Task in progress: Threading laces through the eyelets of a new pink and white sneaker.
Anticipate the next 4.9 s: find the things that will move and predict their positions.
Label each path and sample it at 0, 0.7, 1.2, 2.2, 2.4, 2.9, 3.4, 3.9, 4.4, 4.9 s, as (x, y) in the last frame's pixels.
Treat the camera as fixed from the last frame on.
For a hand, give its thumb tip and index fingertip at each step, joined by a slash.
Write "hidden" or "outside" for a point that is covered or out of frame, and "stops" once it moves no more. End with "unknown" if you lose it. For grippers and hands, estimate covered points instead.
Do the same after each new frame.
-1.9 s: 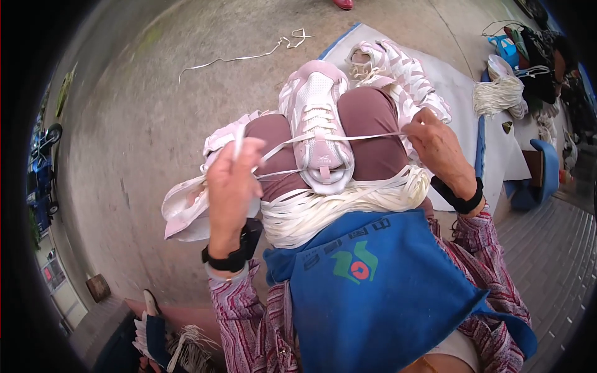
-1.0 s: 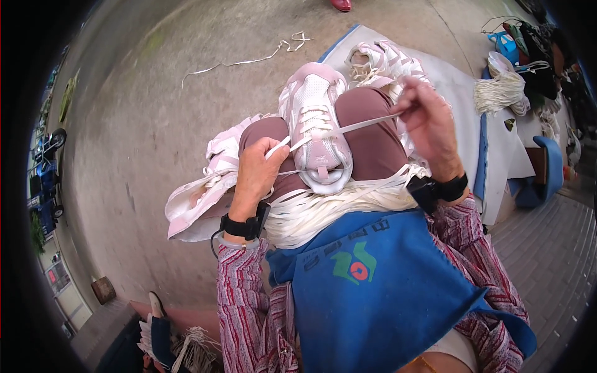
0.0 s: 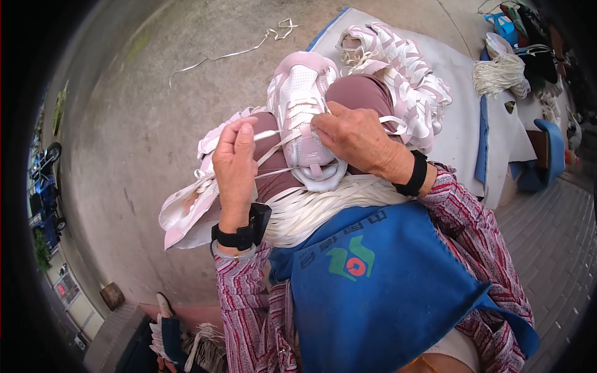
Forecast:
white flat shoelace: (302, 127) (311, 130) (315, 129) (299, 132) (299, 131) (302, 130) stops
left hand: (252, 128)/(258, 123) (306, 136)/(306, 127) (306, 127)/(307, 121) (254, 150)/(254, 145) (233, 168)/(232, 162) (262, 146)/(262, 130) (278, 166)/(279, 166) (274, 162)/(281, 166) (277, 144)/(280, 144) (279, 139)/(280, 140)
right hand: (322, 133)/(325, 129) (331, 127)/(324, 126) (323, 116)/(315, 115) (318, 132)/(318, 127) (320, 132)/(318, 125) (357, 120)/(349, 114) (359, 139)/(348, 127) (345, 132)/(346, 129) (337, 131)/(343, 133) (334, 131)/(342, 133)

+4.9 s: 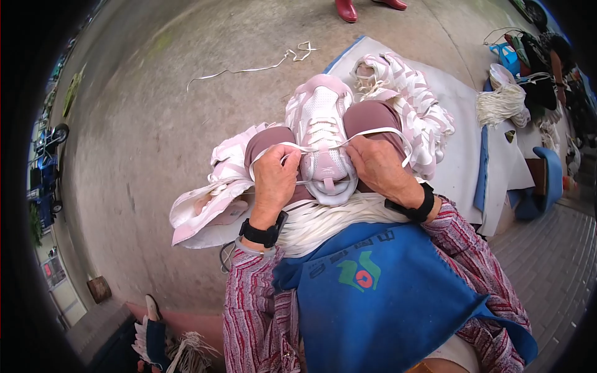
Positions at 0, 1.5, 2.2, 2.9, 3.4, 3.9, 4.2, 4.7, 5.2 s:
white flat shoelace: (324, 146) (322, 136) (317, 126) (323, 130) (323, 144) stops
pink and white sneaker: (323, 138) (324, 134) (319, 122) (321, 124) (324, 135) stops
left hand: (297, 153)/(298, 154) (305, 166)/(297, 147) (301, 153)/(290, 140) (303, 158)/(295, 153) (311, 172)/(326, 186) (346, 226)/(347, 233) (365, 244)/(368, 247) (294, 151)/(294, 138) (291, 156)/(298, 158)
right hand: (349, 150)/(356, 153) (337, 161)/(338, 157) (306, 163)/(309, 154) (305, 162)/(306, 155) (338, 243)/(341, 240) (340, 246)/(342, 246) (331, 202)/(336, 206) (338, 211)/(340, 210) (350, 225)/(356, 225)

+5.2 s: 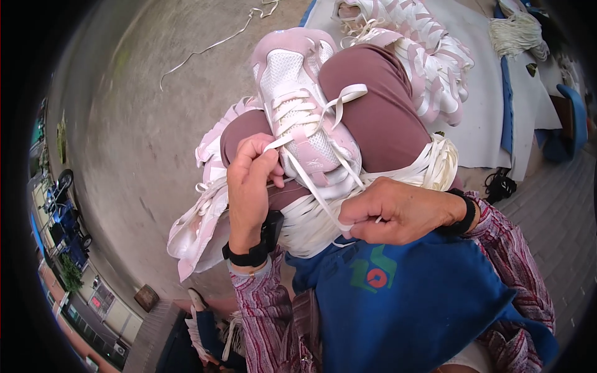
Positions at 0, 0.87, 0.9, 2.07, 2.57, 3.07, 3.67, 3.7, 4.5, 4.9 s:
white flat shoelace: (299, 129) (302, 134) (300, 135) (303, 131) (304, 123) (303, 129) (300, 115) (301, 115) (300, 129) (300, 112)
left hand: (268, 150)/(278, 148) (266, 167)/(284, 176) (279, 169)/(297, 179) (316, 186)/(328, 191) (287, 209)/(297, 214) (309, 159)/(313, 164) (305, 146)/(304, 146) (302, 145)/(303, 146) (272, 160)/(282, 162) (276, 147)/(264, 129)
right hand: (355, 232)/(363, 229) (338, 250)/(330, 235) (331, 260)/(326, 246) (350, 143)/(346, 138) (364, 113)/(361, 107) (349, 129)/(341, 119) (340, 117)/(331, 105) (340, 117)/(332, 106) (332, 127)/(333, 118) (355, 109)/(352, 100)

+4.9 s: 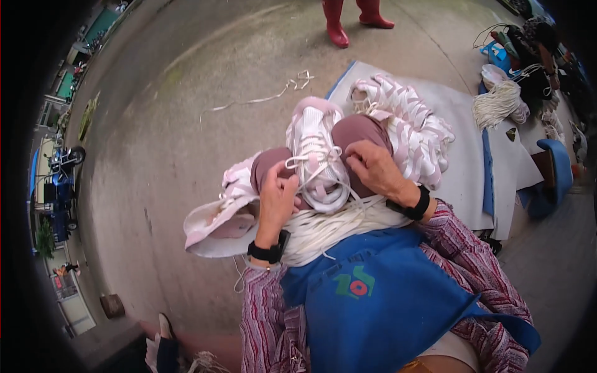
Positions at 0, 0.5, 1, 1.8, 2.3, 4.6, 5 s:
white flat shoelace: (314, 159) (315, 166) (314, 167) (314, 166) (324, 172) (313, 166) (309, 167)
left hand: (294, 179)/(287, 168) (287, 170)/(293, 173) (286, 172)/(287, 174) (294, 172)/(300, 178) (302, 182)/(303, 186) (211, 213)/(223, 230) (186, 209)/(194, 213)
right hand: (350, 160)/(348, 154) (350, 168)/(350, 162) (340, 165)/(339, 150) (344, 162)/(346, 159) (353, 164)/(351, 157) (383, 176)/(383, 180) (388, 154)/(385, 150)

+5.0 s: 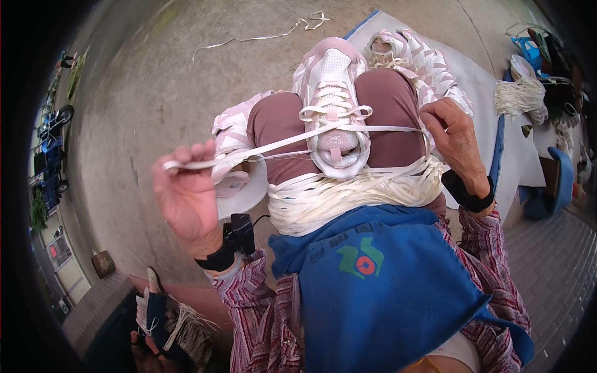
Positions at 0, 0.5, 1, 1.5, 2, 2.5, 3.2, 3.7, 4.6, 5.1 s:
left hand: (161, 170)/(172, 174) (267, 164)/(267, 154) (283, 166)/(281, 163) (284, 152)/(281, 149) (302, 144)/(301, 141) (297, 130)/(297, 128) (296, 127)/(298, 126) (300, 127)/(301, 127) (294, 136)/(290, 125) (297, 130)/(295, 131)
right hand: (423, 118)/(421, 113) (373, 111)/(370, 106) (389, 126)/(386, 122) (411, 174)/(407, 172) (410, 149)/(404, 141) (394, 171)/(394, 165) (404, 130)/(399, 126) (382, 97)/(380, 89) (356, 133)/(353, 119) (353, 124)/(358, 119)

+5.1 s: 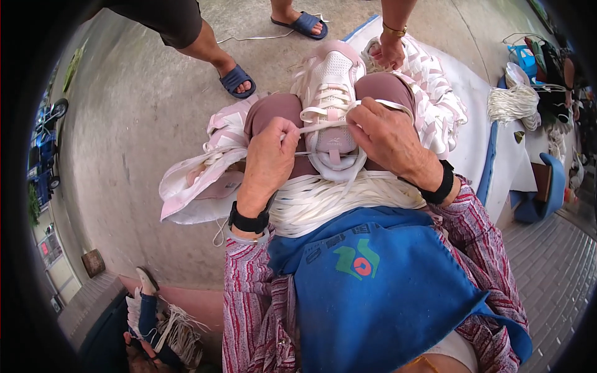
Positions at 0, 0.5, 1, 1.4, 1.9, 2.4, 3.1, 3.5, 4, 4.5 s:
left hand: (295, 130)/(292, 131) (288, 134)/(286, 128) (301, 130)/(303, 128) (297, 134)/(298, 130) (300, 129)/(301, 125) (304, 137)/(298, 127) (311, 139)/(303, 122) (303, 138)/(308, 124) (309, 139)/(316, 129) (351, 153)/(348, 147)
right hand: (352, 126)/(357, 121) (382, 122)/(374, 113) (371, 132)/(369, 128) (370, 130)/(367, 127) (371, 131)/(369, 128) (368, 133)/(372, 130) (368, 134)/(370, 133) (366, 132)/(369, 133) (359, 138)/(361, 130) (362, 146)/(370, 137)

